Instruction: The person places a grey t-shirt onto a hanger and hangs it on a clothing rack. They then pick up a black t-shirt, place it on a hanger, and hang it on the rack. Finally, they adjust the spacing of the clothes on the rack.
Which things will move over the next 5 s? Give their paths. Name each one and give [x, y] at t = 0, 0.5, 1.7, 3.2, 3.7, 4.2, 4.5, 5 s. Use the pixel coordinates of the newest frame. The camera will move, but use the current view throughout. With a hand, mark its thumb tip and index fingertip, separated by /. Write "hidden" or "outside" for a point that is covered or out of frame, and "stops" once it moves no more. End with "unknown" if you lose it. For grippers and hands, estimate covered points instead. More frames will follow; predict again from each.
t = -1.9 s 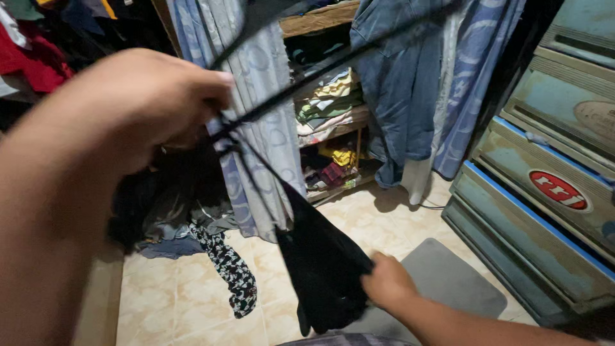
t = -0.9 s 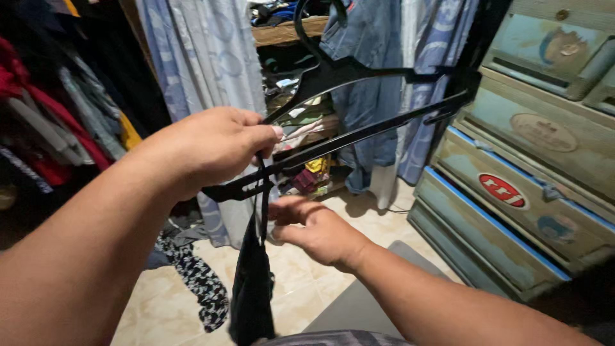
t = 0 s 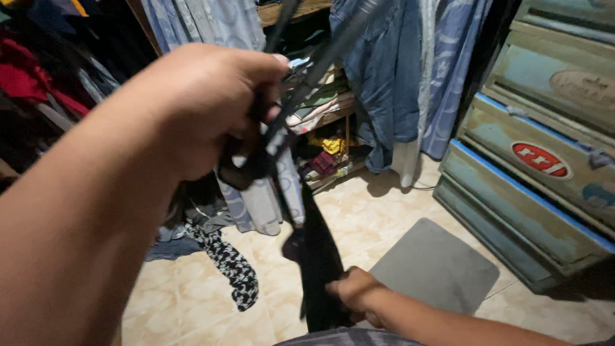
black camisole top: [319, 264] [319, 248] [357, 251] [455, 247] outside outside outside [443, 243]
black plastic hanger: [303, 58] [259, 57] [284, 110] [531, 180] outside outside outside [509, 71]
grey lettered t-shirt on a hanger: hidden hidden hidden outside outside outside outside [529, 197]
left hand: [285, 67]/[270, 97] [223, 60]/[227, 85] [233, 152]/[231, 177] [475, 177]/[455, 183] outside/[604, 196] outside [598, 156]/[590, 165] [507, 134]/[514, 135]
right hand: [326, 284]/[335, 287] [359, 248]/[365, 239] [507, 194]/[506, 192] [602, 319]/[591, 330] outside outside outside [491, 94]/[501, 99]

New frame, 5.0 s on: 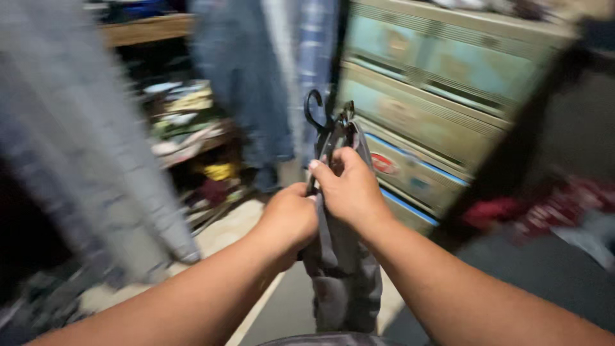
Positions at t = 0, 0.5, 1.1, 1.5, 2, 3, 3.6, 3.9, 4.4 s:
black camisole top: [291, 299] outside outside outside outside outside outside outside outside
black plastic hanger: [322, 144] [19, 224] outside outside outside outside outside outside outside
grey lettered t-shirt on a hanger: [348, 250] outside outside outside outside outside outside outside outside
left hand: [325, 198]/[335, 196] outside outside unknown
right hand: [313, 162]/[326, 163] outside outside outside outside outside outside outside outside

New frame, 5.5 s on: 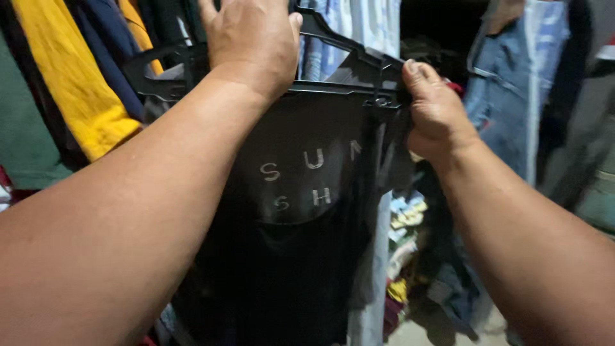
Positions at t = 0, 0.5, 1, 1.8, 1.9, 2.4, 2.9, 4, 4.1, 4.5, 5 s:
black camisole top: [274, 284] [332, 221] [327, 215] [294, 234] [294, 234] [244, 254] [187, 272] stops
black plastic hanger: [288, 53] [268, 10] [259, 14] [309, 38] [309, 38] [309, 38] [309, 38] hidden hidden hidden hidden
grey lettered t-shirt on a hanger: [298, 183] [294, 152] [281, 153] [285, 147] stops
crimson t-shirt with white print: hidden hidden hidden [79, 226] [79, 226] [79, 226] [79, 226] [96, 215] [90, 225] [78, 240] [86, 210]
right hand: [408, 59]/[398, 71] [409, 15]/[394, 24] [399, 33]/[368, 45] [381, 156]/[382, 169] [371, 164]/[376, 178] [222, 257]/[245, 216] [134, 288]/[160, 265] outside/[16, 288] outside/[9, 304] outside outside/[3, 284]

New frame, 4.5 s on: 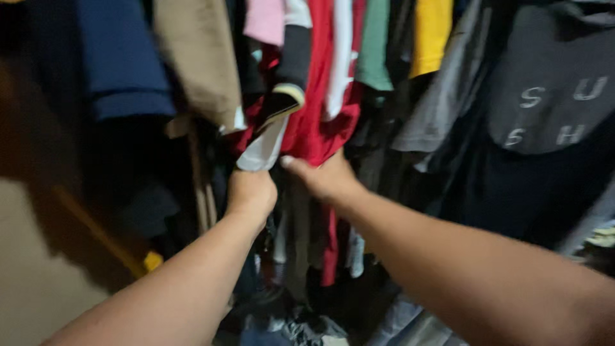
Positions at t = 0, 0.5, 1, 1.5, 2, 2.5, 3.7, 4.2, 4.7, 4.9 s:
bright red t-shirt: [312, 106] [259, 78] [312, 80] [328, 84] hidden hidden [295, 89] stops
white t-shirt: [264, 144] [178, 107] [247, 143] [275, 143] [342, 129] [320, 123] [290, 122] [333, 135] [283, 130] [283, 130]
red printed shirt: [245, 130] [95, 98] [234, 82] [246, 190] [160, 197] [174, 214] [248, 128] stops
tan shirt: [202, 96] outside [163, 81] [152, 85] [41, 65] [66, 77] [164, 117] [5, 104] [174, 159] [175, 168]
black shirt: hidden hidden hidden hidden hidden hidden [200, 184] [330, 88] [216, 186] [221, 201]
crimson t-shirt with white print: [341, 130] [370, 109] [332, 122] [342, 138] hidden hidden [329, 128] stops
left hand: [259, 164]/[262, 157] [161, 158]/[169, 152] [201, 129]/[250, 134] [218, 148]/[256, 148] [98, 150]/[130, 141] [124, 147]/[155, 139] [176, 178]/[191, 186] outside/[6, 175] [158, 175]/[184, 182] [146, 178]/[176, 186]
right hand: [297, 155]/[307, 134] [345, 143]/[346, 141] [247, 140]/[265, 156] [261, 156]/[265, 181] [413, 106]/[411, 102] [382, 141]/[379, 135] [156, 150]/[180, 156] [393, 132]/[387, 138] [176, 170]/[189, 165] [203, 177]/[209, 179]

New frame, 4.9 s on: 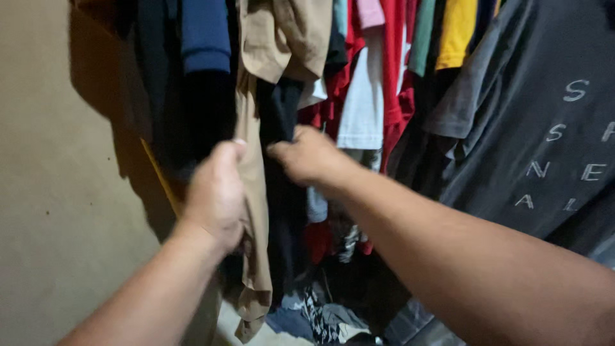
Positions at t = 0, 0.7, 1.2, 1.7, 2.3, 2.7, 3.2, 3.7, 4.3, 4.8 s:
bright red t-shirt: [394, 67] [394, 67] [394, 67] [394, 67] [369, 59] [376, 65] [368, 45] [377, 56] [388, 67] [394, 54]
white t-shirt: [363, 106] [363, 106] [363, 106] [363, 106] [330, 83] [346, 81] [334, 56] [345, 78] [360, 91] [360, 89]
tan shirt: [255, 135] [264, 158] [254, 135] [238, 94] stops
black shirt: [283, 173] [319, 171] [319, 152] [301, 101] stops
crimson t-shirt with white print: [405, 102] [405, 102] [405, 102] [405, 102] [420, 111] [414, 128] [401, 127] [399, 143] [407, 146] [399, 126]
green t-shirt: [421, 43] [421, 43] [421, 43] [421, 43] [421, 43] [421, 43] [421, 43] [424, 70] [476, 111] [436, 117]
left hand: [233, 140]/[255, 150] [250, 154]/[262, 183] [230, 152]/[242, 171] [304, 170]/[294, 173] [365, 115]/[351, 115] [364, 106]/[354, 99] [349, 97]/[325, 108] [340, 128]/[316, 115] [359, 161]/[343, 159] [355, 174]/[360, 169]
right hand: [272, 148]/[275, 152] [336, 158]/[330, 162] [332, 157]/[325, 156] [392, 153]/[392, 162] [368, 150]/[366, 147] [429, 149]/[442, 152] [398, 187]/[424, 166] [385, 168]/[385, 176] [402, 206]/[403, 215] [351, 159]/[360, 142]

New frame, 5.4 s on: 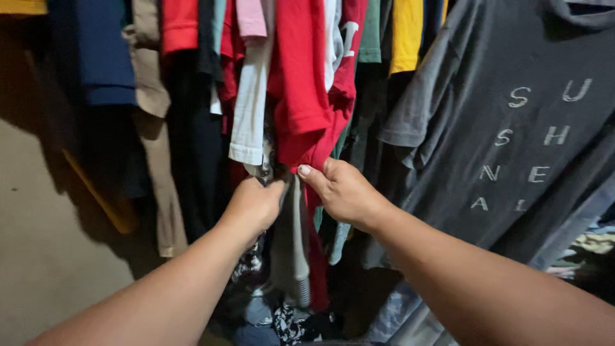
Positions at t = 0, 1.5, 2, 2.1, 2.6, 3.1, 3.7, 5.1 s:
bright red t-shirt: [303, 77] [279, 81] [279, 81] [279, 81] [279, 81] [279, 64] [268, 62] [264, 69]
white t-shirt: [250, 115] [214, 113] [194, 112] [210, 108] [296, 112] stops
crimson t-shirt with white print: [327, 144] [349, 136] [355, 132] [342, 128] [373, 111] [306, 194] [304, 190] [298, 195]
orange-yellow shirt: hidden hidden hidden hidden hidden [430, 55] [415, 61] [437, 41]
left hand: [282, 185]/[277, 196] [213, 157]/[207, 164] [196, 158]/[183, 166] [202, 165]/[157, 153] [375, 147]/[372, 145] [336, 108]/[322, 109] [312, 108]/[303, 103] [296, 134]/[295, 138]
right hand: [301, 168]/[295, 179] [340, 144]/[337, 159] [336, 148]/[347, 156] [346, 153]/[352, 161] [376, 134]/[380, 132] [333, 139]/[326, 130] [411, 72]/[427, 71] [416, 55]/[423, 58]

